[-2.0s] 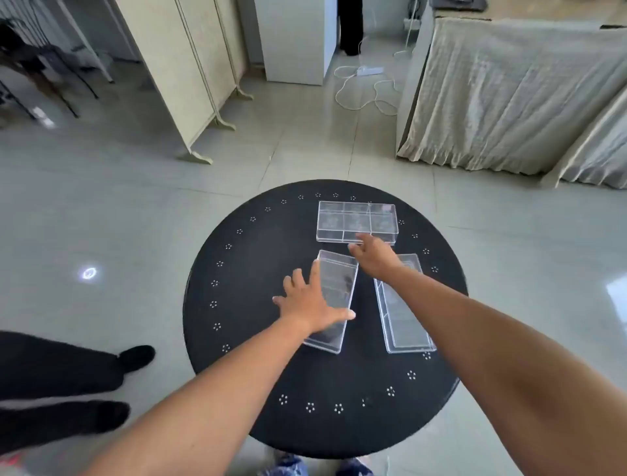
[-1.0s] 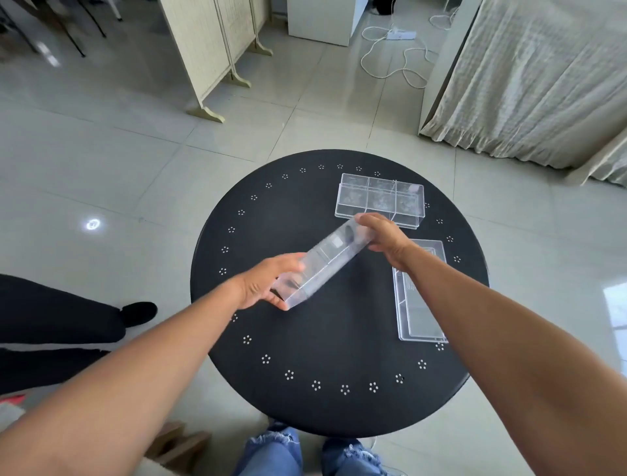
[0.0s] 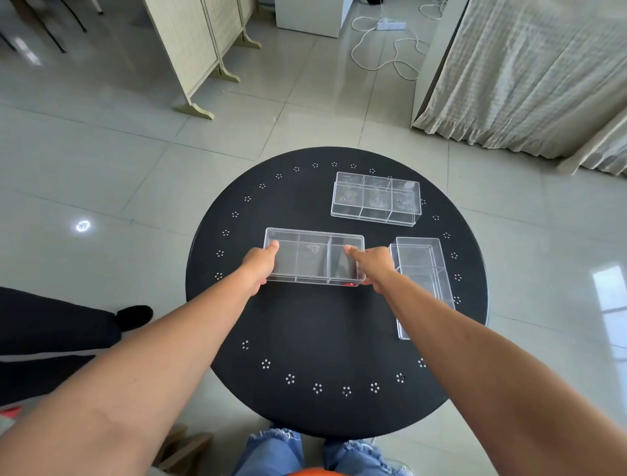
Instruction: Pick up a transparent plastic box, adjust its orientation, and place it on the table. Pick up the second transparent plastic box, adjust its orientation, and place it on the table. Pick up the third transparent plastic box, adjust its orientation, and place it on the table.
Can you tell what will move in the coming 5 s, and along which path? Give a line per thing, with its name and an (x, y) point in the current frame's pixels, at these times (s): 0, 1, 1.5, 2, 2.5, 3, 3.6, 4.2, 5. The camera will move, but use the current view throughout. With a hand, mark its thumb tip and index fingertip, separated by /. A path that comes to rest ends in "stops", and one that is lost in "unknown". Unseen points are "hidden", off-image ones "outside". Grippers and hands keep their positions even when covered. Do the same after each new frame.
clear plastic compartment box: (423, 283) (423, 283) (423, 283) (429, 284) (453, 263) (442, 259) (428, 259) stops
left hand: (274, 240)/(269, 255) (304, 233)/(291, 213) (407, 246)/(404, 223) (422, 242)/(407, 233) (444, 222)/(436, 217) (416, 241)/(400, 236) (402, 249)/(385, 239) (404, 221)/(394, 204) (355, 178)/(332, 187)
right hand: (343, 246)/(353, 263) (372, 262)/(381, 257) (398, 315)/(451, 289) (412, 331)/(452, 300) (512, 279)/(477, 289) (500, 257)/(477, 276) (479, 259)/(473, 277) (485, 242)/(489, 236) (412, 186)/(413, 205)

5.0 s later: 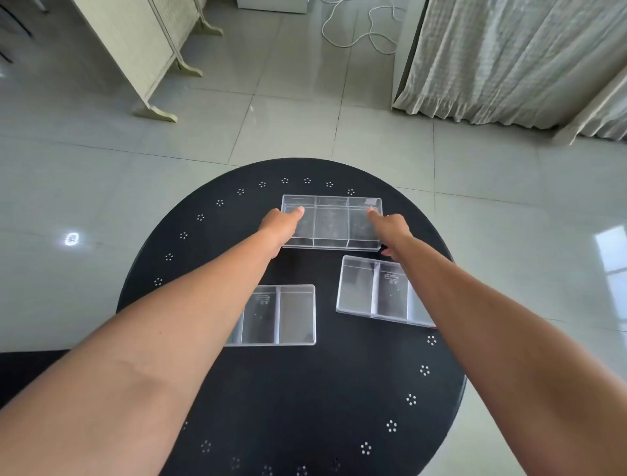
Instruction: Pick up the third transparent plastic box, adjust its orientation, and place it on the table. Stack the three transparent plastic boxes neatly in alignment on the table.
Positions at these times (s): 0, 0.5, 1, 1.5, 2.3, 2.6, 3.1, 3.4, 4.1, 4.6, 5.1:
clear plastic compartment box: (263, 315) (263, 315) (263, 315) (263, 315) (263, 315) (263, 315) (263, 315) (257, 320) (202, 364) (188, 375) (188, 374)
clear plastic compartment box: (331, 222) (340, 207) (354, 195) (353, 201) (347, 213) stops
left hand: (301, 204)/(279, 213) (312, 209)/(302, 209) (315, 212)/(304, 172) (307, 199)/(321, 193) (305, 228)/(301, 204) (283, 223)/(283, 202) (204, 291)/(199, 268) (206, 324)/(197, 308) (148, 374)/(151, 356) (135, 386)/(133, 365) (130, 364)/(124, 334)
right hand: (371, 206)/(378, 223) (377, 194)/(377, 209) (415, 167)/(398, 188) (397, 196)/(394, 196) (388, 227)/(396, 199) (391, 220)/(406, 196) (329, 281)/(321, 269) (307, 322)/(303, 316) (254, 376)/(251, 351) (233, 386)/(249, 343) (248, 364)/(271, 327)

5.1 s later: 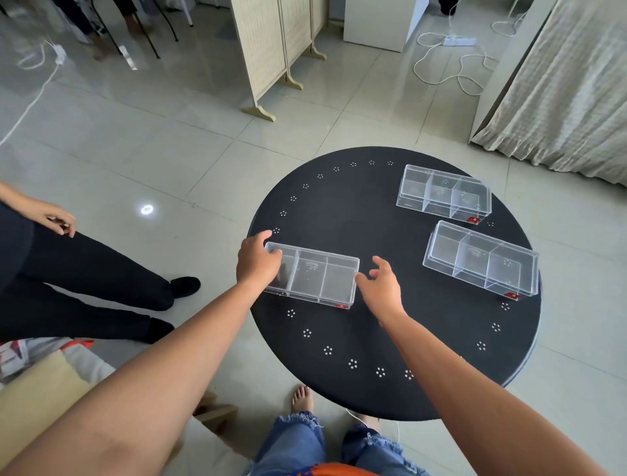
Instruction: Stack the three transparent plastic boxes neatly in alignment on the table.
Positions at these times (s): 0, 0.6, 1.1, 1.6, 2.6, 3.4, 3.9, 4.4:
clear plastic compartment box: (480, 259) (480, 259) (475, 260) (410, 240) (331, 226) (329, 236) stops
clear plastic compartment box: (444, 194) (444, 194) (444, 194) (444, 194) (444, 194) (444, 194) (443, 192) (422, 187)
left hand: (276, 251)/(271, 232) (426, 233)/(418, 222) (445, 245)/(451, 242) (379, 226)/(385, 223) (297, 213)/(290, 197) (330, 175)/(335, 164) (410, 175)/(391, 171) (387, 179)/(382, 169)
right hand: (359, 274)/(375, 257) (510, 259)/(521, 243) (516, 271)/(518, 266) (447, 251)/(446, 241) (363, 226)/(366, 216) (408, 207)/(412, 202) (478, 196)/(500, 199) (456, 191)/(456, 190)

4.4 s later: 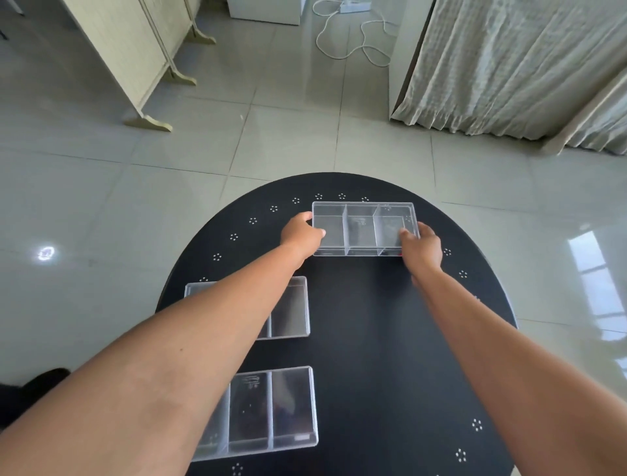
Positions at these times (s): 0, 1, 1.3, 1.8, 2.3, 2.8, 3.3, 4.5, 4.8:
clear plastic compartment box: (265, 308) (265, 308) (265, 308) (265, 308) (260, 301) (266, 294) (266, 285) (258, 292) (258, 292)
clear plastic compartment box: (364, 229) (266, 235) (265, 233) stops
left hand: (320, 230)/(311, 212) (217, 239)/(207, 225) (216, 244)/(210, 229) (217, 239)/(206, 225) (201, 311)/(193, 294) (210, 304)/(209, 289) (213, 291)/(214, 275) (195, 409)/(181, 370) (197, 399)/(194, 388)
right hand: (406, 231)/(404, 225) (307, 231)/(327, 225) (314, 239)/(316, 243) (310, 232)/(325, 228) (298, 297)/(316, 294) (309, 302)/(303, 301) (313, 293)/(304, 289) (287, 388)/(303, 374) (297, 386)/(301, 380)

